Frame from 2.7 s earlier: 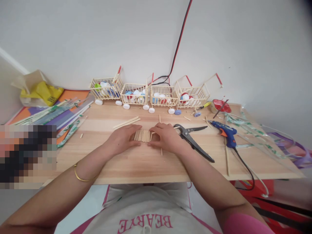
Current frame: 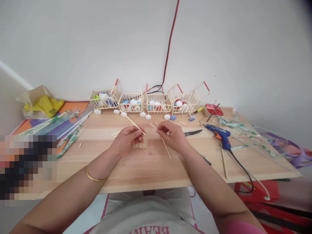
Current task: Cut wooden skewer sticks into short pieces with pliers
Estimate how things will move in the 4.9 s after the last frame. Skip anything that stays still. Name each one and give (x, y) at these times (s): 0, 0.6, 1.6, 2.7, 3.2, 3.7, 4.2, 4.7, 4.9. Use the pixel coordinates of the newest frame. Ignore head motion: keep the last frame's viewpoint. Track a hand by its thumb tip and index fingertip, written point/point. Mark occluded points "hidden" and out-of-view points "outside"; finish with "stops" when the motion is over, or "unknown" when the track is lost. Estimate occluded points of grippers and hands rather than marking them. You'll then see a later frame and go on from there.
short wooden stick piece: (153, 125) (146, 130) (145, 135) stops
right hand: (158, 131)/(158, 131) (149, 137)/(151, 137) (149, 142)/(148, 141) (146, 145)/(147, 140) (148, 144)/(147, 142) (148, 144)/(147, 142) (147, 142)/(147, 142) (147, 144)/(147, 141) (149, 144)/(147, 137)

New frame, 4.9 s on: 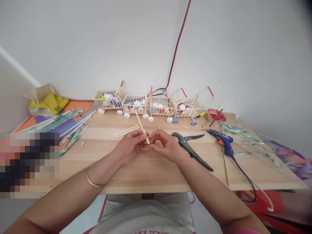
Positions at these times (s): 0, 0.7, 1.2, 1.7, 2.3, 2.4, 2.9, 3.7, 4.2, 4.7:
wooden skewer: (142, 128) (135, 121) (138, 123) (142, 127) (145, 129) (146, 130) (154, 132) (147, 131) stops
short wooden stick piece: (147, 138) (140, 132) (143, 136) (147, 140) (149, 142) stops
left hand: (148, 135)/(148, 135) (139, 128)/(140, 127) (144, 132)/(144, 132) (148, 137)/(147, 138) (150, 139)/(150, 141) (151, 140)/(150, 142) (154, 143)/(153, 148) (153, 141)/(152, 143) (154, 141)/(151, 144) (152, 140)/(151, 142)
right hand: (151, 146)/(149, 139) (184, 122)/(147, 133) (163, 131)/(151, 131) (151, 147)/(149, 136) (152, 148)/(150, 141) (152, 149)/(151, 142) (153, 142)/(154, 143) (152, 150)/(150, 137) (151, 150)/(150, 138) (152, 152)/(151, 135)

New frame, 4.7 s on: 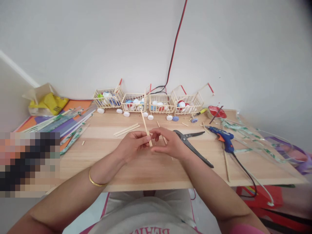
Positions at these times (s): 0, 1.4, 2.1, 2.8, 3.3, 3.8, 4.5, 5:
wooden skewer: (146, 127) (142, 124) (152, 129) (158, 129) (159, 128) (161, 126) (154, 126) (148, 127)
left hand: (152, 138)/(151, 140) (149, 136)/(149, 137) (151, 140)/(154, 142) (150, 139)/(153, 136) (149, 138)/(152, 137) (148, 137)/(152, 137) (155, 143)/(153, 147) (153, 140)/(150, 144)
right hand: (152, 150)/(151, 133) (149, 148)/(151, 140) (152, 141)/(151, 138) (157, 137)/(158, 139) (157, 136)/(157, 137) (157, 135)/(157, 137) (152, 138)/(154, 139) (149, 147)/(149, 135)

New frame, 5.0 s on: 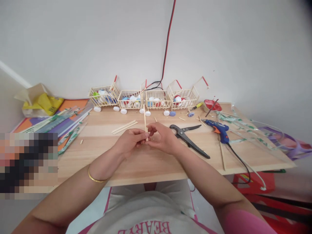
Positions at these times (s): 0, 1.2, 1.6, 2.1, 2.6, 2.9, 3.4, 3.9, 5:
dark cutting pliers: (186, 137) (186, 137) (186, 137) (186, 137) (186, 137) (188, 138) (181, 137) (173, 146) (166, 146)
wooden skewer: (145, 122) (157, 122) (155, 123) (155, 119) (153, 120) (152, 121) (154, 123) (161, 132) (162, 131)
short wooden stick piece: (147, 135) (154, 135) (154, 136) (152, 132) (149, 133) (149, 135) (150, 137) (154, 143) (153, 144)
left hand: (150, 134)/(147, 139) (154, 143)/(154, 139) (153, 142)/(154, 140) (154, 137)/(155, 135) (152, 136)/(151, 137) (152, 138)/(151, 138) (152, 141)/(152, 142) (155, 148)/(156, 150) (157, 147)/(155, 148)
right hand: (147, 142)/(146, 130) (155, 129)/(158, 133) (153, 130)/(155, 133) (151, 132)/(154, 133) (180, 144)/(180, 122) (189, 146)/(186, 127) (186, 151)/(181, 136) (183, 157)/(170, 139) (172, 155)/(169, 149)

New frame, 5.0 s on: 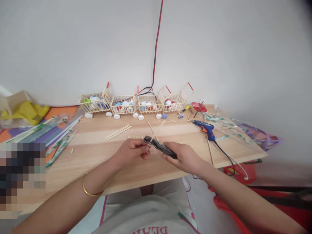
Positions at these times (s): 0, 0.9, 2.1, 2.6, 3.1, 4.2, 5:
dark cutting pliers: (161, 147) (158, 150) (164, 159) (183, 131) (179, 131) stops
wooden skewer: (156, 133) (151, 138) (157, 143) (159, 135) (159, 135) (137, 130) (138, 129)
short wooden stick piece: (148, 146) (145, 152) (151, 154) (139, 135) stops
left hand: (152, 149)/(151, 150) (151, 150)/(149, 151) (156, 157)/(155, 157) (141, 136)/(142, 136) (141, 135)/(141, 135) (140, 132)/(139, 133) (141, 134)/(141, 136)
right hand: (167, 156)/(163, 150) (161, 157)/(169, 163) (165, 167)/(173, 172) (180, 137)/(187, 136) (164, 137)/(166, 136) (144, 141)/(143, 138) (143, 141)/(143, 139)

